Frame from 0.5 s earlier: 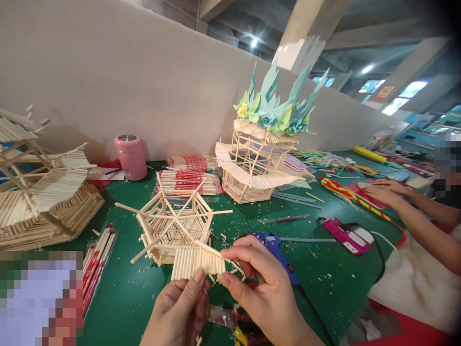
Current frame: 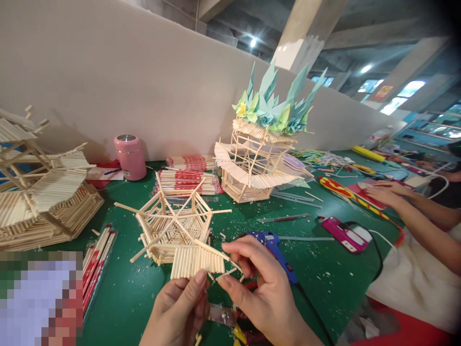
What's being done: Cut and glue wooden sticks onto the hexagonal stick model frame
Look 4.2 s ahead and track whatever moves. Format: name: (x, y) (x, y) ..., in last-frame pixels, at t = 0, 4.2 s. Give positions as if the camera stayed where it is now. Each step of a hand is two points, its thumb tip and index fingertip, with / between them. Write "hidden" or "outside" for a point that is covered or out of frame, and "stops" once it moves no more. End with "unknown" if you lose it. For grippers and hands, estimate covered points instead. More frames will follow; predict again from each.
left hand: (203, 269)/(203, 305) outside
right hand: (223, 274)/(221, 251) (249, 294)/(241, 272)

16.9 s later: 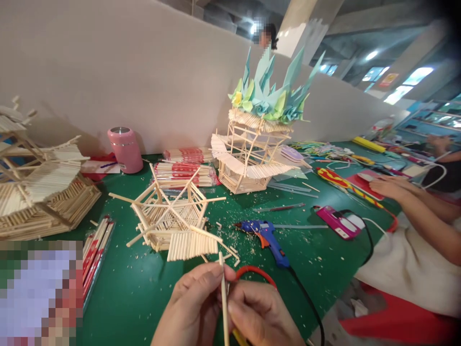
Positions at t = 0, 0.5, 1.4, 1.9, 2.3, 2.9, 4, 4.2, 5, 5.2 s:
scissors with red and yellow handles: (235, 291) (227, 299) (216, 302) stops
long wooden stick: (225, 303) (162, 309) (162, 316) (159, 345) outside outside (132, 339) stops
short wooden stick piece: hidden (193, 324) (189, 316) (187, 313) (186, 307) (182, 295) (208, 295) (208, 293) (212, 291) (214, 294)
left hand: (224, 268)/(232, 276) (176, 293)/(183, 287) (183, 294)/(186, 312) (185, 303)/(183, 336) (186, 303)/(191, 322) (179, 299)/(187, 317) (206, 300)/(210, 317) (206, 299)/(209, 322) (215, 287)/(214, 302) (214, 290)/(214, 302)
right hand: (232, 300)/(237, 335) (250, 293)/(244, 289) (196, 302)/(197, 306) (184, 300)/(184, 284) (187, 293)/(183, 272) (191, 282)/(184, 287) (214, 294)/(200, 298) (212, 294)/(203, 289) (217, 295)/(212, 297) (221, 293)/(212, 288)

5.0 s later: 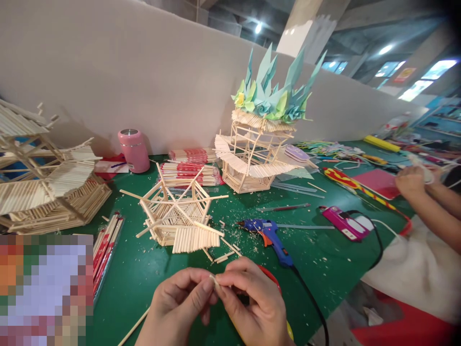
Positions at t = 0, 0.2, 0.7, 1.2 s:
short wooden stick piece: (215, 281) (216, 283) (219, 292) (211, 277)
right hand: (219, 285)/(215, 286) (223, 283)/(214, 277) (222, 291)/(219, 294) (251, 272)/(243, 269)

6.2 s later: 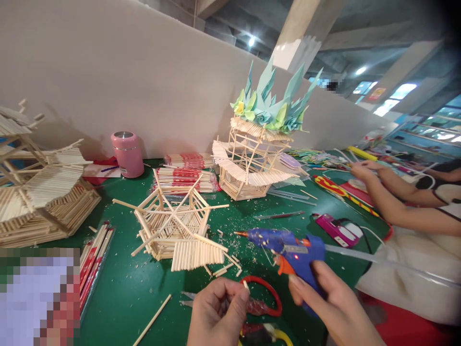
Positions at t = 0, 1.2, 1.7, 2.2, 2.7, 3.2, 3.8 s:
blue hot glue gun: (292, 252) (256, 239) stops
short wooden stick piece: (246, 285) (240, 284) (227, 260) (227, 260) (225, 257) stops
left hand: (258, 285)/(250, 303) (237, 278)/(238, 300) (224, 265)/(226, 291) (217, 258)/(222, 270) (217, 256)/(221, 272) (221, 254)/(222, 275) (220, 253)/(222, 270)
right hand: (290, 274)/(293, 286) (246, 296)/(233, 278) (232, 264)/(225, 253) (231, 261)/(225, 251) (229, 260)/(222, 245) (232, 261)/(226, 260) (234, 258)/(226, 258)

